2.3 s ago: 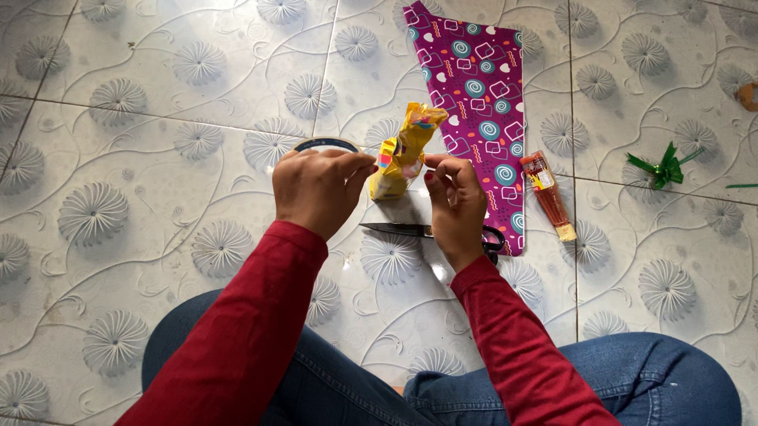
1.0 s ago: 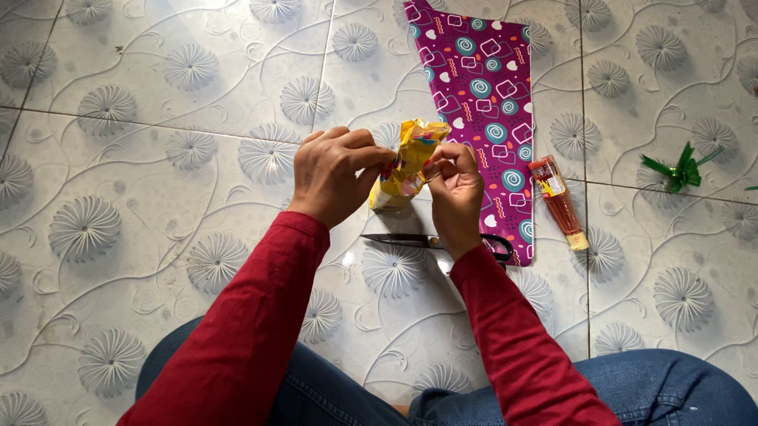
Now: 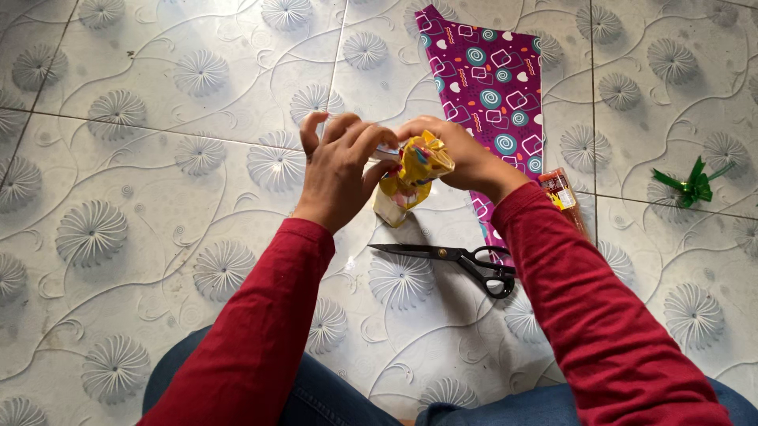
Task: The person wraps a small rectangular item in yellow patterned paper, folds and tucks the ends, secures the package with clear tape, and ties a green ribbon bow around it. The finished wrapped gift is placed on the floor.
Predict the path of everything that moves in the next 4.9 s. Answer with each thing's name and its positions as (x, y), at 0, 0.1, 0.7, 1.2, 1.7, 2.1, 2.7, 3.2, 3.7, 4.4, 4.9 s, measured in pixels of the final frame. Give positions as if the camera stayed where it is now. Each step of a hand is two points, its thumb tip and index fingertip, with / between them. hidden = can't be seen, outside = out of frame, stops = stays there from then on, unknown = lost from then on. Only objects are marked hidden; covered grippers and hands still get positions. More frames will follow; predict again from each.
yellow paper-wrapped gift: (410, 180) (412, 180) (403, 183) (404, 179) (408, 178) (412, 173) (418, 158) (422, 162) (417, 174) (422, 187) (425, 187)
roll of tape: (384, 151) (385, 150) (427, 127) (476, 136) (484, 146) (476, 174) (483, 186) (476, 189) (478, 182) (475, 188) (475, 193)
left hand: (395, 164)/(390, 145) (397, 169)/(396, 141) (410, 188)/(402, 165) (413, 182)/(401, 161) (417, 181)/(406, 161) (429, 179)/(409, 147) (428, 172)/(417, 152) (416, 168)/(417, 150) (422, 183)/(414, 140) (435, 193)/(419, 169) (424, 186)/(422, 169)
right hand: (410, 167)/(394, 140) (405, 168)/(393, 149) (438, 141)/(437, 140) (478, 162)/(476, 160) (487, 176)/(485, 175) (476, 200)/(475, 196) (488, 213)/(482, 209) (483, 216)/(474, 213) (482, 210)/(480, 208) (489, 207)/(487, 205) (482, 222)/(478, 217)

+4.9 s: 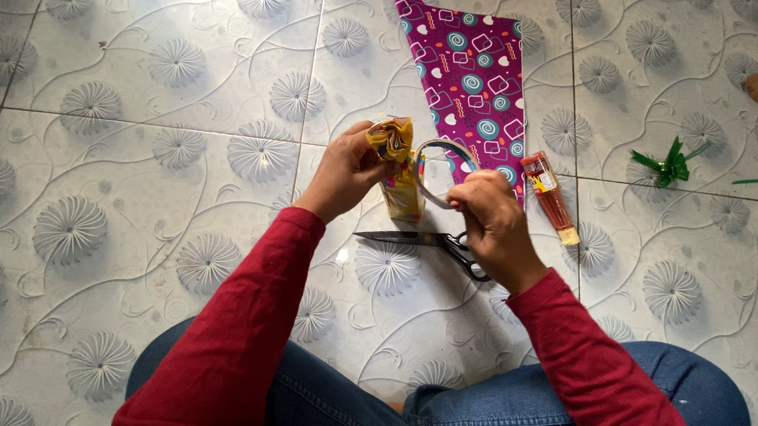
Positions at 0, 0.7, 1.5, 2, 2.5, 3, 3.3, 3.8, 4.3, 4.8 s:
yellow paper-wrapped gift: (398, 168) (402, 167) (414, 168) (413, 166) (409, 161) (412, 160) (393, 161) (393, 155) (391, 151) (387, 151)
roll of tape: (447, 173) (441, 170) (455, 175) (454, 170) (453, 164) (465, 161) (441, 154) (441, 144) (435, 127) (410, 120)
black scissors: (428, 239) (428, 239) (428, 239) (428, 239) (428, 239) (428, 239) (428, 239) (423, 242) (425, 239) (467, 285)
left hand: (398, 168)/(395, 151) (396, 163)/(401, 130) (405, 173)/(418, 155) (410, 174)/(406, 149) (413, 165)/(404, 152) (415, 165)/(417, 149) (403, 164)/(409, 152) (403, 156)/(408, 144) (397, 150)/(403, 135) (391, 142)/(392, 130)
right hand: (455, 202)/(450, 197) (455, 190)/(452, 191) (471, 189)/(469, 190) (470, 191)/(470, 190) (477, 184)/(470, 186) (495, 171)/(494, 175) (477, 151)/(464, 158) (462, 267)/(465, 238) (461, 283)/(459, 251) (502, 327)/(511, 337)

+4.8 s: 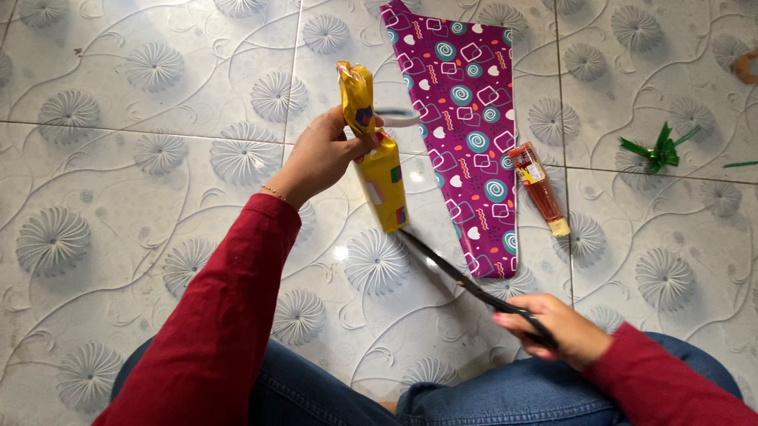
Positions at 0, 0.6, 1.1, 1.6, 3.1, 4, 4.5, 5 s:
yellow paper-wrapped gift: (373, 149) (378, 151) (383, 154) (384, 155) (426, 171) (429, 168) (425, 167) (421, 160)
roll of tape: (393, 117) (407, 136) (413, 137) (415, 136) (374, 111) stops
black scissors: (462, 279) (467, 216) (465, 213) (457, 209) (428, 207) stops
left hand: (376, 140)/(377, 128) (384, 141)/(386, 129) (388, 149)/(390, 140) (390, 150)/(391, 142) (415, 180)/(423, 157) (431, 177)/(429, 139) (426, 180)/(425, 151) (445, 165)/(419, 111)
right hand: (499, 319)/(509, 330) (520, 263)/(511, 279) (519, 255)/(510, 271) (496, 259)/(498, 269) (436, 185)/(438, 164) (427, 176)/(449, 132) (434, 167)/(449, 131) (464, 153)/(469, 117)

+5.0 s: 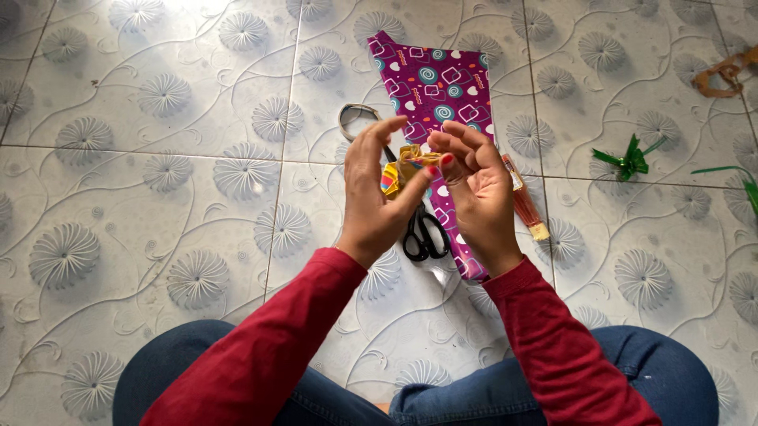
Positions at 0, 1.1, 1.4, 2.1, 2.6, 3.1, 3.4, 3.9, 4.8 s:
yellow paper-wrapped gift: (406, 169) (386, 186) stops
green ribbon bow: (627, 162) (446, 136) (418, 132) (412, 159) (393, 211) (396, 232) (390, 255) (379, 258) (355, 229)
left hand: (428, 171)/(401, 122) (437, 136)/(432, 123) (419, 135)/(412, 122) (400, 154)/(395, 138) (385, 203)/(380, 187) (387, 241)/(383, 218) (378, 260)/(374, 262) (373, 257)/(365, 260) (354, 227)/(348, 236)
right hand: (445, 159)/(447, 126) (457, 144)/(453, 140) (433, 148)/(431, 134) (427, 165)/(429, 141) (411, 224)/(411, 189) (411, 247)/(414, 219) (401, 262)/(409, 228) (396, 267)/(403, 226) (371, 245)/(374, 250)

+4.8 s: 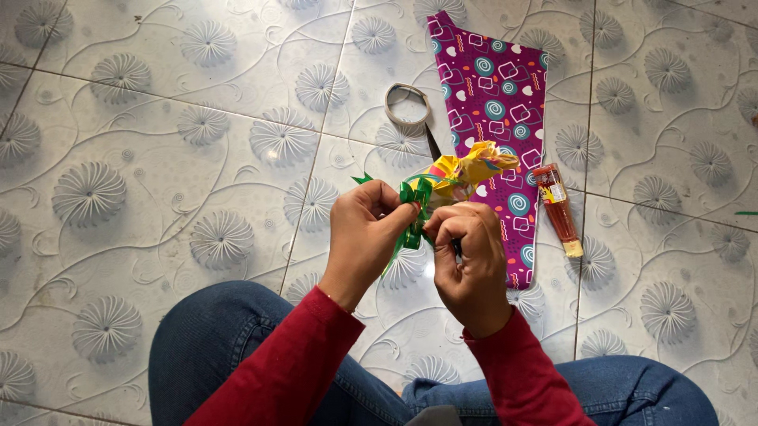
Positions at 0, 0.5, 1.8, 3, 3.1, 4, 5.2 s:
green ribbon bow: (413, 211) (375, 172) (384, 168) (385, 168) (385, 168) (382, 169) (400, 184)
left hand: (410, 208)/(402, 217) (373, 166)/(370, 169) (375, 161)/(377, 162) (373, 159)/(377, 161) (375, 159)/(378, 162) (366, 163)/(383, 157) (390, 171)/(409, 185)
right hand: (433, 230)/(442, 236) (447, 234)/(467, 231) (420, 202)/(422, 206) (419, 219)/(434, 188) (412, 222)/(442, 194) (442, 212)/(441, 215) (410, 202)/(408, 195)

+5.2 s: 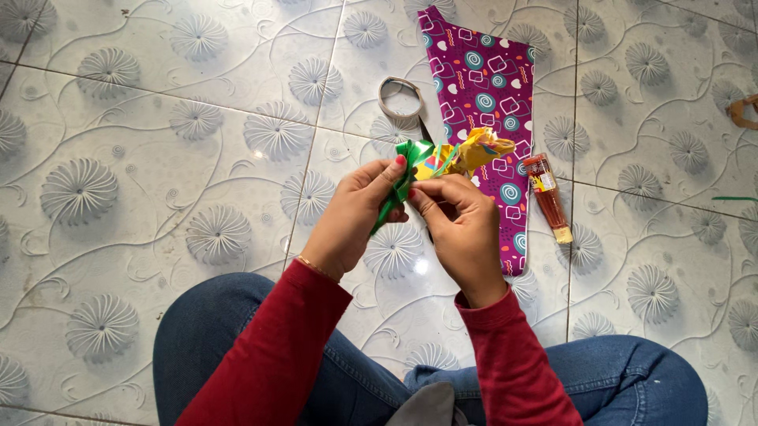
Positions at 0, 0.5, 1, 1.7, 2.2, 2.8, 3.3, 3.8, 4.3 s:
green ribbon bow: (404, 175) (407, 175) (417, 176) (421, 188) (430, 183) (425, 196) (424, 199) (428, 196) (423, 188)
left hand: (394, 163)/(412, 176) (397, 171)/(411, 182) (404, 176)/(412, 186) (418, 191)/(420, 174) (427, 193)/(427, 169) (420, 212)/(432, 175) (417, 214)/(432, 180) (427, 206)/(426, 182) (417, 200)/(422, 175)
right hand: (414, 194)/(412, 187) (423, 189)/(425, 186) (435, 185)/(438, 184) (429, 198)/(431, 192) (435, 192)/(436, 192) (441, 190)/(442, 189) (448, 188)/(449, 186) (439, 203)/(445, 197) (486, 185)/(472, 179)

